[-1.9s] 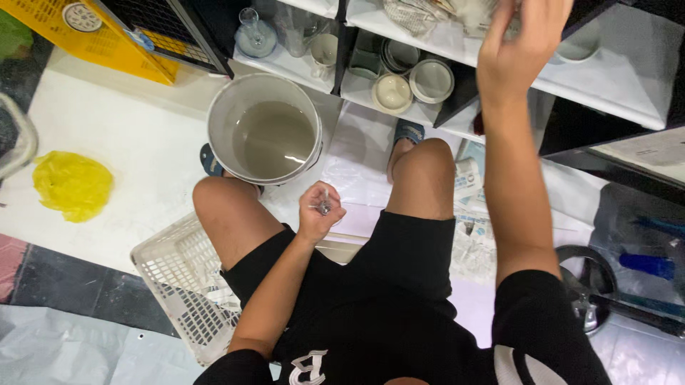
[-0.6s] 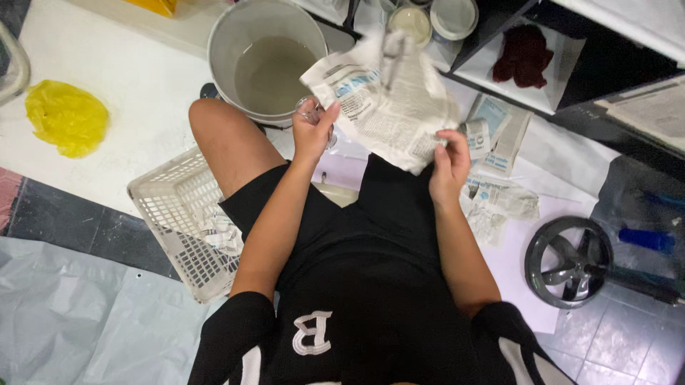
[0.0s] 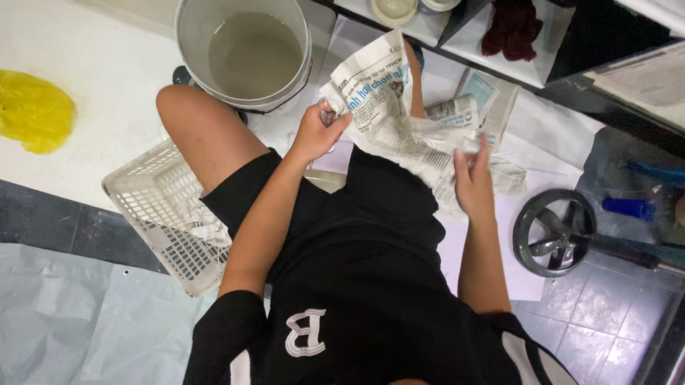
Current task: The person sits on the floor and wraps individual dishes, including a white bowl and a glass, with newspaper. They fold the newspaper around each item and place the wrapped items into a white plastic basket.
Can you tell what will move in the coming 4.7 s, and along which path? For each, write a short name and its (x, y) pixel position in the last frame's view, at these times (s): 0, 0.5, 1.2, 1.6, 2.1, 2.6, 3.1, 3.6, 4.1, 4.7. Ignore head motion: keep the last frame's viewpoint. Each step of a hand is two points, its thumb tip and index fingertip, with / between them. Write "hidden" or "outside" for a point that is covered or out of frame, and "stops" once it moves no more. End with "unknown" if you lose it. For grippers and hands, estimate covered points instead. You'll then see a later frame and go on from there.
small clear stemmed glass: (326, 115) (342, 142) (326, 115) (323, 121) (305, 105) (353, 160) (385, 124) hidden hidden (395, 114)
newspaper sheet with blue headline and photo: (394, 112) (358, 122) (396, 114) (388, 138) (363, 134) (369, 148) (376, 144) (390, 160) (393, 164) (394, 149)
left hand: (351, 117)/(344, 119) (362, 150)/(361, 144) (347, 115)/(345, 113) (344, 121)/(343, 115) (328, 105)/(315, 107) (358, 180)/(358, 156) (385, 137)/(384, 112) (395, 114)/(412, 93) (392, 115)/(407, 95) (385, 124)/(380, 81)
right hand: (454, 154)/(485, 130) (396, 159)/(409, 122) (420, 184)/(431, 171) (412, 181)/(426, 182) (394, 209)/(399, 190) (399, 188)/(412, 153) (402, 174)/(405, 149) (408, 187)/(410, 179) (401, 111)/(409, 92) (403, 123)/(417, 103)

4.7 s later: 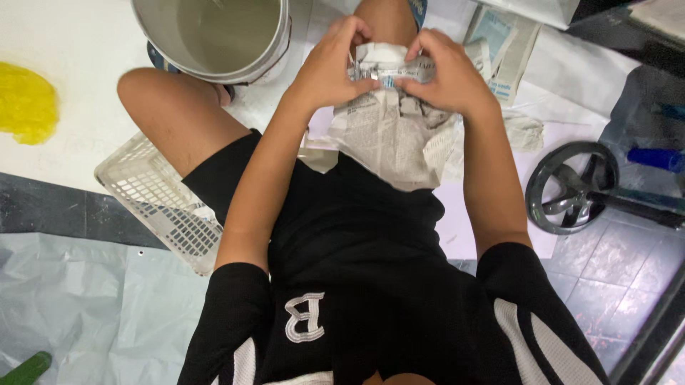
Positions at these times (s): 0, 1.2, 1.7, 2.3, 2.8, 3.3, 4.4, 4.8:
newspaper sheet with blue headline and photo: (387, 115) (379, 130) (375, 122) (379, 114) (384, 120) (382, 119) (387, 117) (393, 128)
left hand: (376, 87)/(368, 35) (377, 91)/(373, 77) (370, 77)/(375, 53) (372, 72)/(378, 54) (377, 91)/(382, 70) (371, 87)/(382, 61) (375, 104)/(386, 90) (372, 126)/(388, 117)
right hand: (397, 84)/(413, 59) (409, 98)/(406, 89) (400, 75)/(406, 69) (399, 77)/(407, 56) (405, 88)/(404, 77) (402, 90)/(400, 65) (406, 110)/(397, 86) (411, 131)/(405, 104)

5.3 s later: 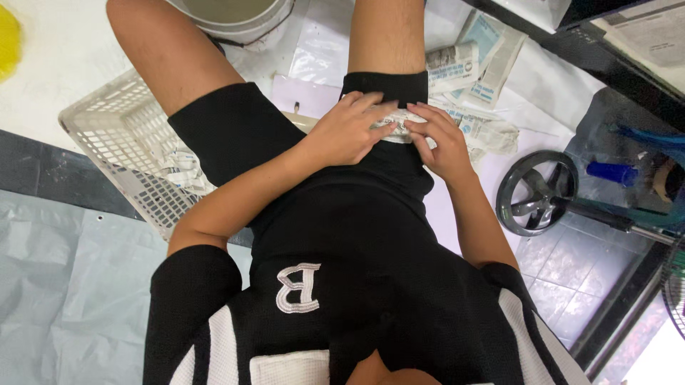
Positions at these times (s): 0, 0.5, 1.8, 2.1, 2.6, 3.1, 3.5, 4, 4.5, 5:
newspaper sheet with blue headline and photo: (396, 125) (390, 137) (168, 107) (165, 150) (224, 164) (226, 174) (196, 150) hidden hidden hidden
left hand: (374, 140)/(389, 128) (371, 153)/(383, 145) (143, 111)/(146, 114) (148, 141)/(147, 150) (254, 161)/(234, 151) (259, 181)/(244, 167) (219, 148)/(216, 137) (244, 46)/(265, 12) (299, 14)/outside (308, 10)/outside
right hand: (407, 137)/(407, 122) (401, 151)/(402, 134) (230, 144)/(196, 117) (238, 207)/(205, 199) (247, 207)/(237, 207) (246, 205)/(239, 205) (234, 195)/(224, 196) (307, 35)/(295, 23) outside outside

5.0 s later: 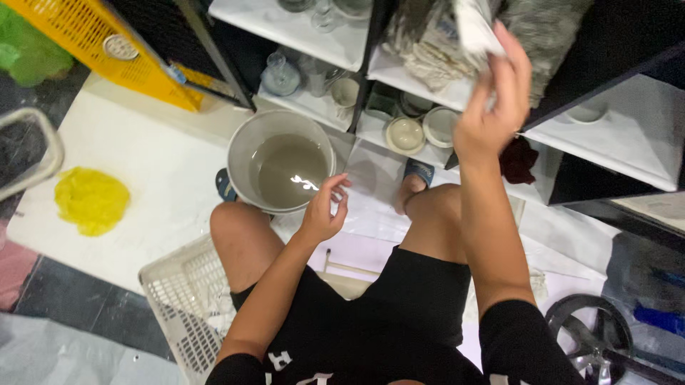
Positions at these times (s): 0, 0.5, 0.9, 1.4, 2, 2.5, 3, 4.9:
torn newspaper sheet with blue lettering: (476, 27) (379, 212) (377, 211) (351, 206) (347, 179) (357, 163) (379, 164) (316, 183)
left hand: (344, 200)/(342, 173) (363, 228)/(366, 203) (352, 211)/(345, 213) (322, 185)/(324, 186) (315, 167)/(320, 168) (308, 174)/(315, 178) (338, 198)/(336, 181) (304, 184)/(304, 180)
right hand: (480, 77)/(484, 57) (386, 232)/(382, 219) (395, 234)/(392, 226) (386, 217)/(394, 208) (385, 190)/(377, 193) (383, 189)/(385, 172) (387, 196)/(400, 171) unknown

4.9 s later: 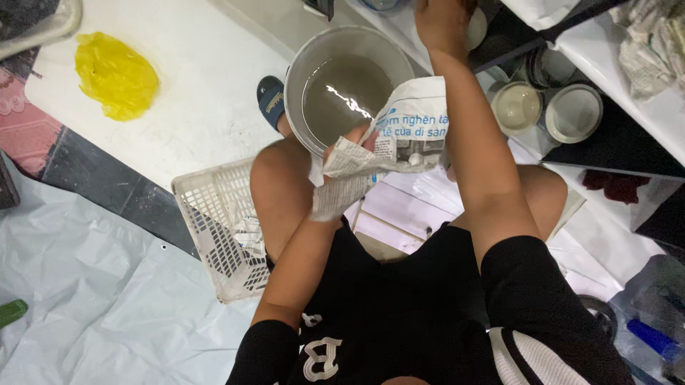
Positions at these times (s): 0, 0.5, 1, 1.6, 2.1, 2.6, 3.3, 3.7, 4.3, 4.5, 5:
torn newspaper sheet with blue lettering: (391, 139) (398, 146) (385, 140) (469, 219) (452, 257) (442, 242) (451, 267) (466, 255) (469, 258) (473, 257) (472, 251)
tall clear glass with red mark: hidden hidden hidden (584, 228) (474, 245) (466, 241) (473, 246) (478, 249) hidden hidden hidden
left hand: (376, 137)/(375, 129) (385, 144)/(381, 131) (386, 150)/(372, 125) (460, 230)/(457, 191) (449, 260)/(462, 220) (436, 224)/(440, 204) (452, 249)/(469, 217) (458, 240)/(460, 226) (453, 241)/(472, 231) (463, 252)/(472, 241) (454, 238)/(477, 226)

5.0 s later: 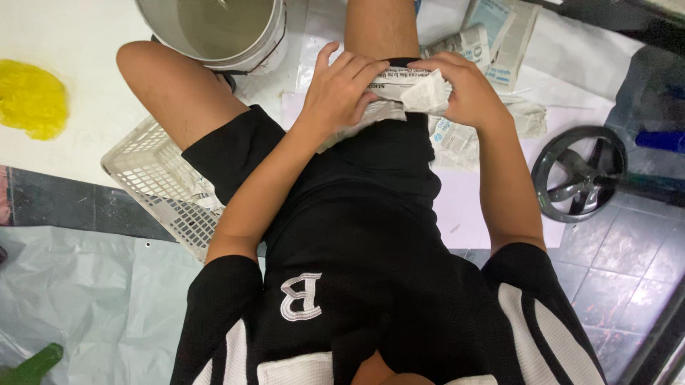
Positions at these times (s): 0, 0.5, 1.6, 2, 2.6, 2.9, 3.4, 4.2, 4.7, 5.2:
torn newspaper sheet with blue lettering: (394, 96) (402, 93) (405, 112) (412, 137) (398, 166) (390, 168) (306, 122) (231, 194) (235, 187) (232, 176)
left hand: (374, 94)/(383, 64) (384, 101)/(387, 71) (383, 114)/(389, 93) (383, 151)/(392, 142) (380, 178)/(377, 155) (375, 178)/(380, 153) (269, 112)/(284, 110) (209, 185)/(207, 190) (249, 182)/(239, 174) (250, 179)/(242, 163)
right hand: (413, 104)/(410, 66) (417, 95)/(424, 65) (415, 127)/(421, 87) (417, 153)/(422, 125) (418, 178)/(419, 154) (426, 165)/(428, 156) (320, 161)/(315, 118) (275, 229)/(264, 229) (272, 219)/(266, 221) (267, 220)/(262, 222)

